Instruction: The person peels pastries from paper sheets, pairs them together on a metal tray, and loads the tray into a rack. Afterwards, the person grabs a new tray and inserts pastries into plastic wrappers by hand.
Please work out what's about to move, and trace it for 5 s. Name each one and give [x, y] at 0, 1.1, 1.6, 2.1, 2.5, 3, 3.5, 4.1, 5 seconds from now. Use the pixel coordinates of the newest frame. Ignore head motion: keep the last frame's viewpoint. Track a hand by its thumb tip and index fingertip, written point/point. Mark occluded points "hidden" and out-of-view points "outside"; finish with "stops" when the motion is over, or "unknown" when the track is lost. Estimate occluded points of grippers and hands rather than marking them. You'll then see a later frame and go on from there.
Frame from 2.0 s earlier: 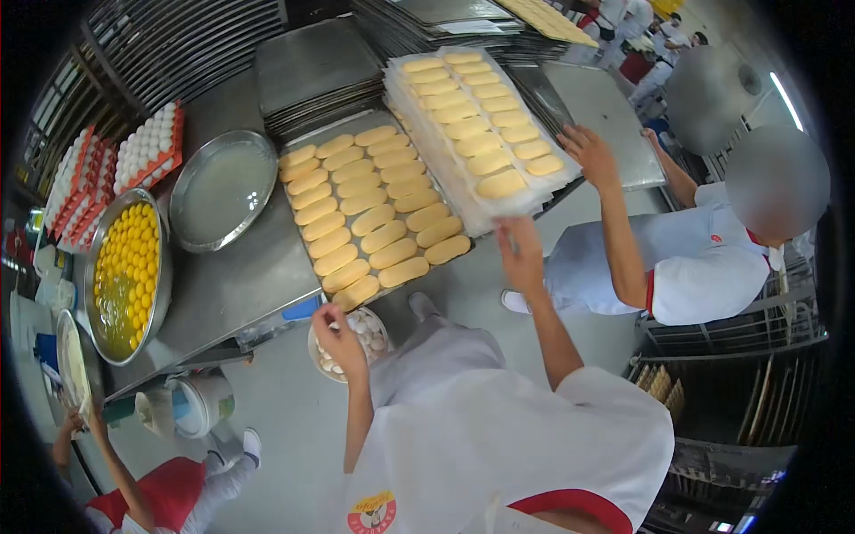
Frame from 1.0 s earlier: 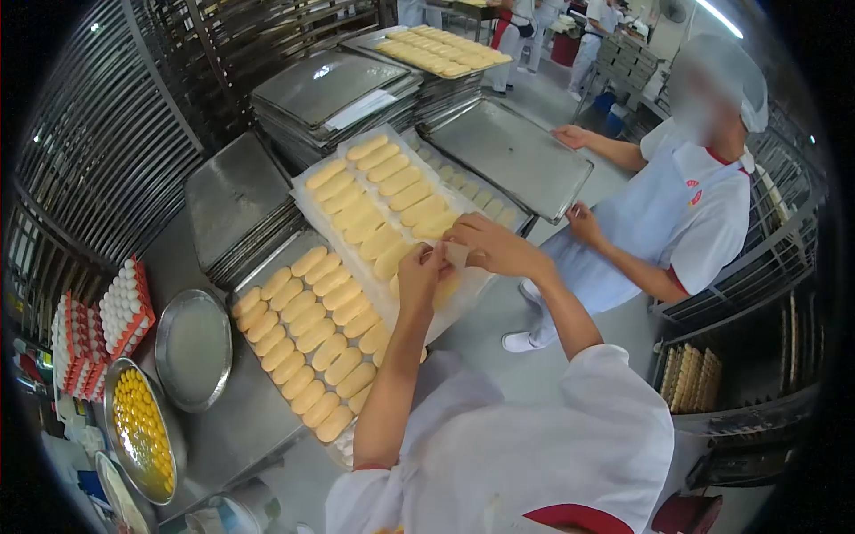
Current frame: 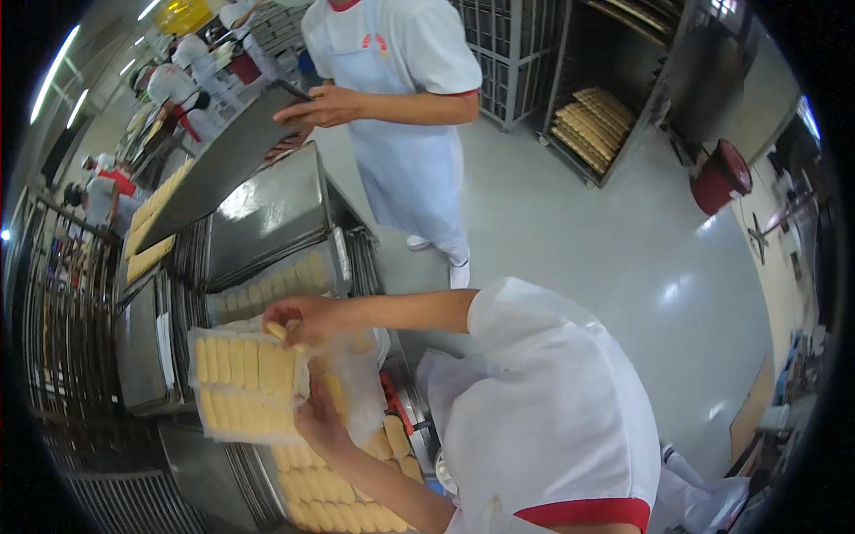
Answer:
handful of oval pastries: [278, 332] [285, 364] [278, 376] [271, 389] [267, 385] [252, 350] [228, 496] [282, 524] [272, 505]
paper sheet of pastries: [247, 364] [260, 380] [289, 375] [243, 367] [253, 364] [260, 363] [241, 356] stops
left hand: [301, 397]/[300, 379] [293, 402]/[298, 391] [303, 410]/[301, 405] [273, 406]/[277, 405] [273, 400]/[279, 398] [275, 404]/[278, 404] [315, 499]/[313, 494] [455, 515]/[452, 515] [452, 513]/[450, 513]
right hand: [288, 349]/[272, 334] [300, 385]/[281, 369] [282, 337]/[272, 316] [292, 391]/[268, 394] [289, 389]/[266, 385] [264, 359]/[248, 352] [248, 501]/[225, 490] [288, 519]/[278, 521] [285, 499]/[273, 503]

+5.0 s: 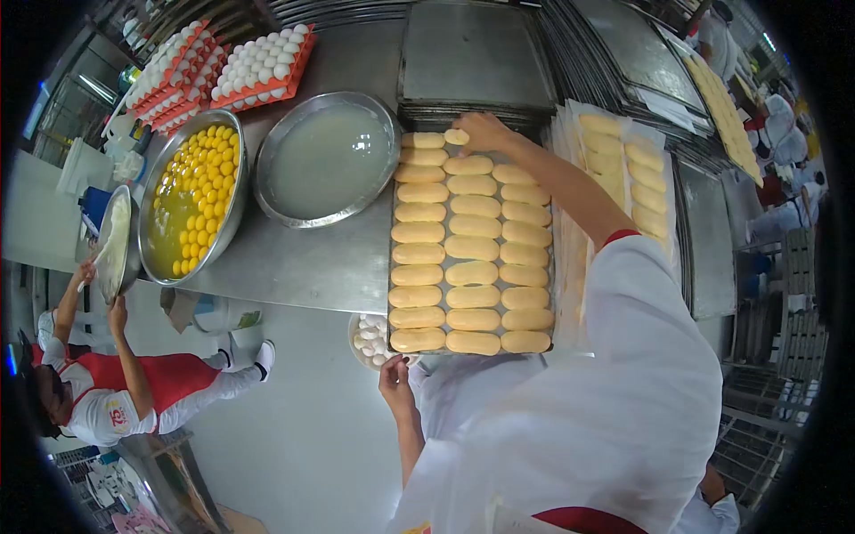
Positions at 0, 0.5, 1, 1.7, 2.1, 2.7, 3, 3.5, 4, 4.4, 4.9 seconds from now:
handful of oval pastries: [457, 136] [464, 143] [486, 135] [523, 153] [514, 146] [515, 155] [514, 160] [518, 160] stops
left hand: [403, 362]/[400, 357] [396, 369]/[393, 363] [398, 367]/[396, 362] [395, 369]/[392, 364] [393, 373]/[391, 368] [378, 382]/[376, 376] [374, 380]/[373, 374] [355, 349]/[356, 345] [548, 317]/[543, 312] [593, 320]/[588, 314] [535, 339]/[530, 339]
right hand: [463, 158]/[453, 134] [473, 154]/[465, 137] [480, 156]/[477, 132] [524, 159]/[515, 141] [521, 160]/[516, 139] [524, 161]/[513, 147] [516, 154]/[513, 148] [459, 159]/[457, 144] [567, 384]/[570, 376] [598, 389]/[604, 385] [545, 423]/[550, 422]

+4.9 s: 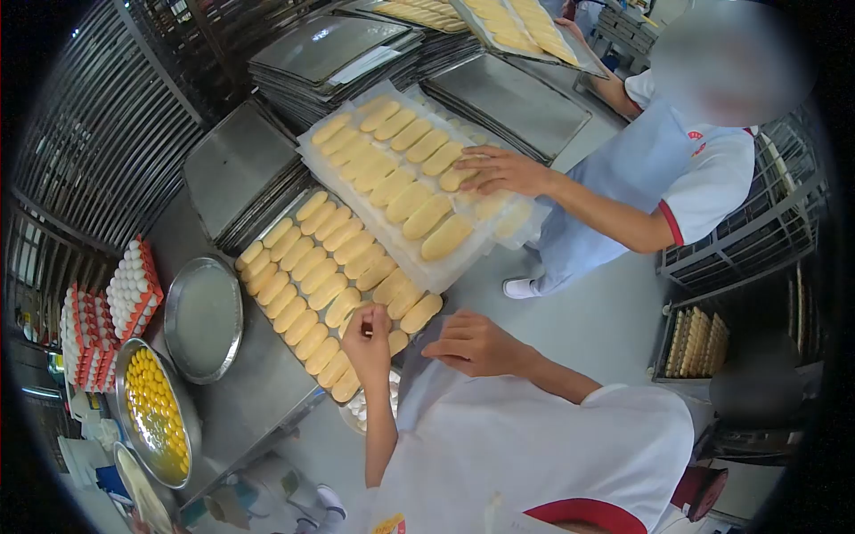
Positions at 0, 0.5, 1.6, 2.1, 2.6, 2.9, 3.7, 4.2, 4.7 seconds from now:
oval pastry: hidden hidden hidden [499, 210] [491, 210] [493, 193] [501, 172] [488, 173] [480, 196]
paper sheet of pastries: hidden hidden [422, 156] [422, 156] [424, 150] [435, 138] [460, 112] [462, 116] [452, 130]
left hand: [381, 308]/[382, 311] [375, 348]/[377, 347] [382, 348]/[383, 346] [382, 327]/[382, 328] [454, 223]/[445, 230] [471, 208]/[459, 213] [471, 177]/[474, 179] [459, 187]/[463, 185] [454, 198]/[450, 196]
right hand: [441, 355]/[434, 351] [414, 398]/[405, 396] [419, 385]/[413, 377] [478, 286]/[473, 275] [501, 224]/[492, 208] [504, 223]/[485, 210] [508, 207]/[490, 184] [495, 213]/[479, 187] [490, 222]/[477, 199]

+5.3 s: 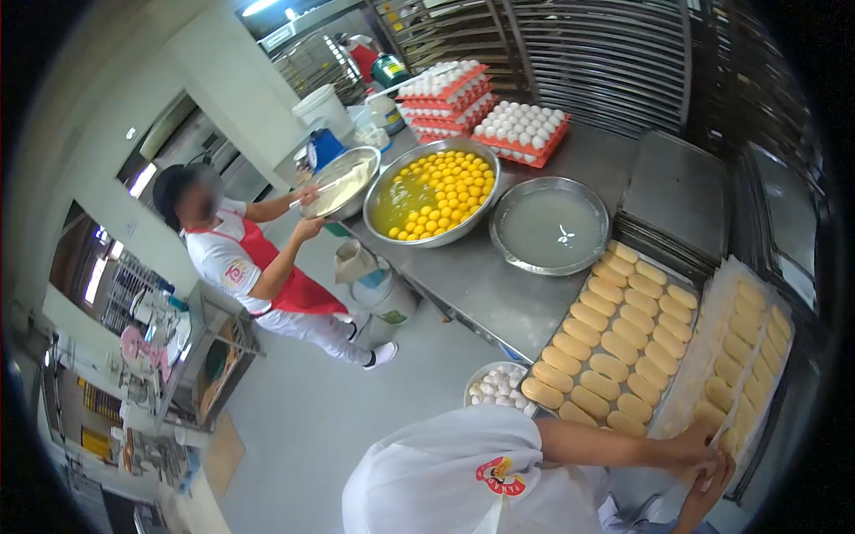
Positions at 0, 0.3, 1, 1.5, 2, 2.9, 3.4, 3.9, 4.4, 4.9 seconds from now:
oval pastry: [717, 464] [713, 459] [713, 458] [714, 457] [717, 473] [717, 460] [721, 494] [757, 430] [681, 268] [674, 278]
paper sheet of pastries: [759, 380] [762, 377] [749, 384] [752, 399] [745, 425] [748, 418] [753, 410] [752, 396] stops
left hand: [717, 453]/[715, 451] [713, 456]/[724, 418] [707, 415]/[705, 408] [713, 438]/[710, 442] [709, 446]/[713, 448] [721, 435]/[716, 426] [714, 441]/[715, 426] [666, 401]/[670, 386] [508, 389]/[512, 385] [515, 386]/[521, 379]
right hand: [707, 469]/[724, 452] [711, 457]/[727, 445] [699, 456]/[717, 442] [707, 453]/[733, 434] [712, 464]/[732, 457] [705, 470]/[720, 462] [721, 489]/[727, 487] [757, 438]/[768, 431] [681, 275]/[683, 267] [679, 278]/[678, 269]

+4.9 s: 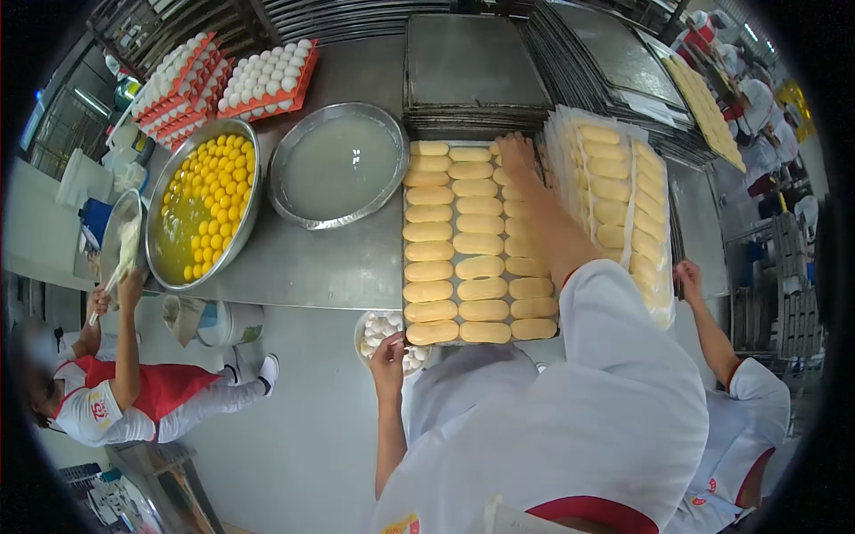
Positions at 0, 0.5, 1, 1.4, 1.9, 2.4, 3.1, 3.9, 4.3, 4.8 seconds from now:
metal tray of paired pastries: [478, 238] [478, 240] [479, 249] [476, 277] [477, 300] [487, 387] [535, 510] [607, 488] [614, 481] [615, 483]
left hand: [401, 344]/[401, 334] [405, 342]/[404, 331] [406, 351]/[405, 340] [402, 376]/[406, 360] [397, 302]/[427, 302] [394, 388]/[428, 373] [496, 503]/[505, 501] [611, 479]/[608, 476] [618, 472]/[613, 469] [619, 471]/[614, 469]
right hand: [505, 146]/[499, 138] [512, 148]/[510, 145] [511, 379]/[506, 374] [500, 384]/[500, 367] [493, 407]/[502, 392] [490, 472]/[502, 457] outside outside outside outside

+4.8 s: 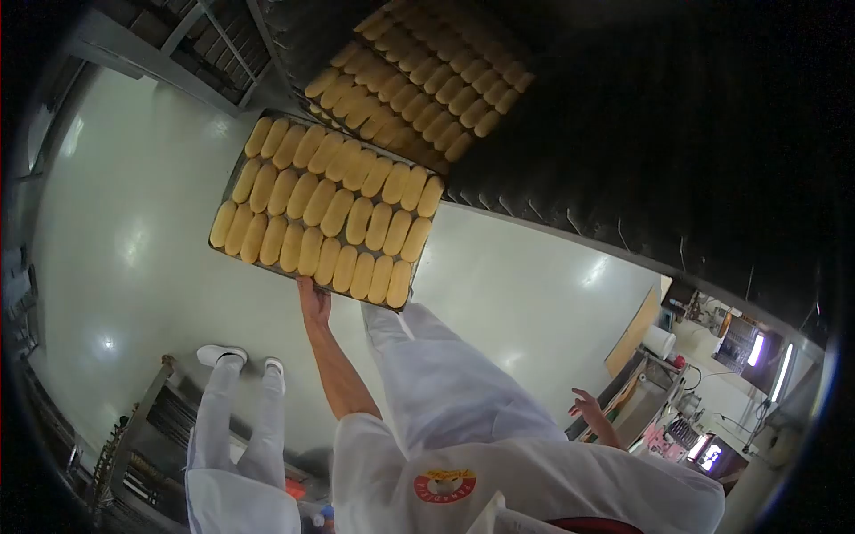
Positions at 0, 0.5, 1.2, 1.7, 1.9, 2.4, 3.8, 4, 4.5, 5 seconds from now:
metal tray of paired pastries: [327, 207] [322, 197] [342, 154] [351, 151] [359, 155] [372, 118] hidden hidden hidden hidden
left hand: [298, 272]/[305, 260] [293, 267]/[302, 258] [295, 211]/[311, 196] [308, 205]/[305, 199] [302, 207]/[317, 196] [353, 390]/[352, 387] [442, 471]/[435, 475] [452, 468]/[447, 471] [455, 467]/[454, 467] [441, 498]/[440, 497]
right hand: [575, 399]/[572, 389] [574, 409]/[571, 397] [542, 430]/[543, 419] [513, 453]/[516, 442] [511, 460]/[514, 450] [570, 387]/[571, 378] [375, 498]/[369, 501] [370, 509]/[366, 509] outside outside

